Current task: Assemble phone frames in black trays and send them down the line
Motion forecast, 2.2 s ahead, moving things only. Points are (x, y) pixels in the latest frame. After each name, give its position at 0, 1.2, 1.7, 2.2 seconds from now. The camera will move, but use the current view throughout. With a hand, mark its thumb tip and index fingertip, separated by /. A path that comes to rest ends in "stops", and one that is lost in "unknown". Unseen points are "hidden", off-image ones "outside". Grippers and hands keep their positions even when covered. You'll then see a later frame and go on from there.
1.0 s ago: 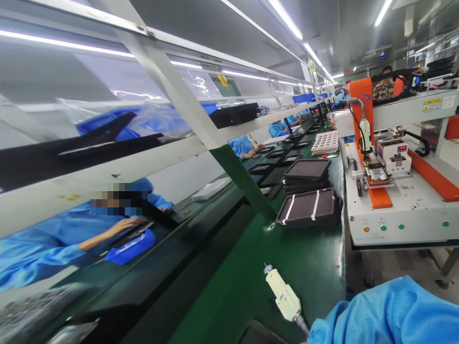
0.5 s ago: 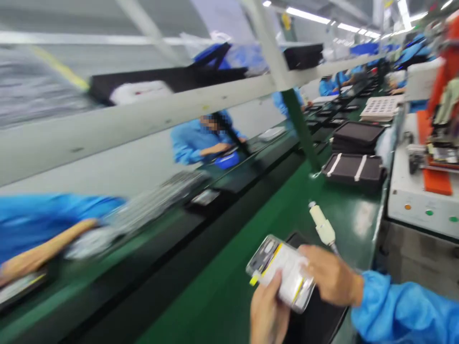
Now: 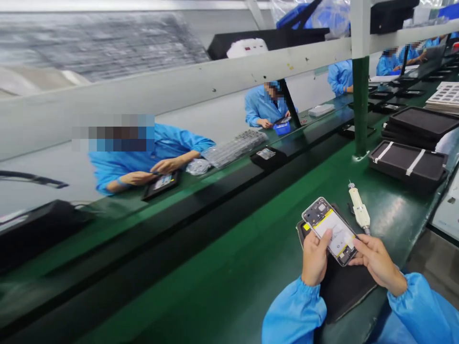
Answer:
right hand: (351, 241)/(344, 244) (394, 220)/(395, 217) outside outside

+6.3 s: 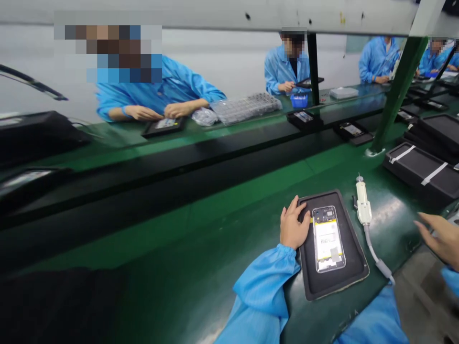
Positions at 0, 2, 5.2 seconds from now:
white electric screwdriver with gray cord: (363, 202) (354, 237) (385, 241)
left hand: (307, 212)/(307, 205) (364, 252)/(357, 216) (293, 233)/(291, 218)

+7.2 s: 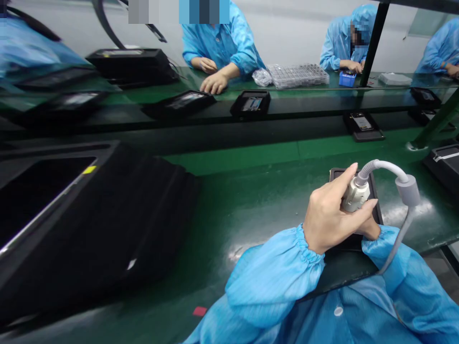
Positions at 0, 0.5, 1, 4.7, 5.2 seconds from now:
white electric screwdriver with gray cord: (356, 195) (352, 197) (368, 204) outside outside
left hand: (370, 200)/(361, 168) (367, 201)/(361, 178) (384, 214)/(374, 178) unknown

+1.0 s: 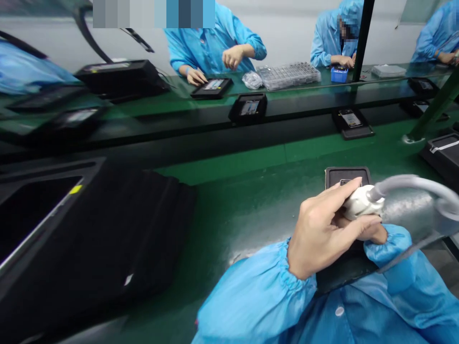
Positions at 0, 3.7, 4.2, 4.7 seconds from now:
white electric screwdriver with gray cord: (363, 203) outside stops

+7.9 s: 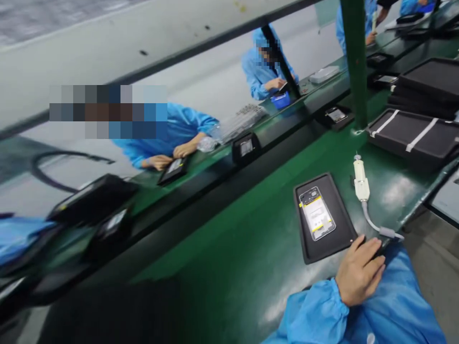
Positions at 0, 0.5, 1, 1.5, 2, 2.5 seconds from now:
phone frame with white battery and yellow tab: (317, 213) (317, 213) (317, 213) (317, 213) (317, 208) (332, 197)
left hand: (384, 269)/(389, 260) (289, 220)/(291, 215) (302, 218)/(296, 207) stops

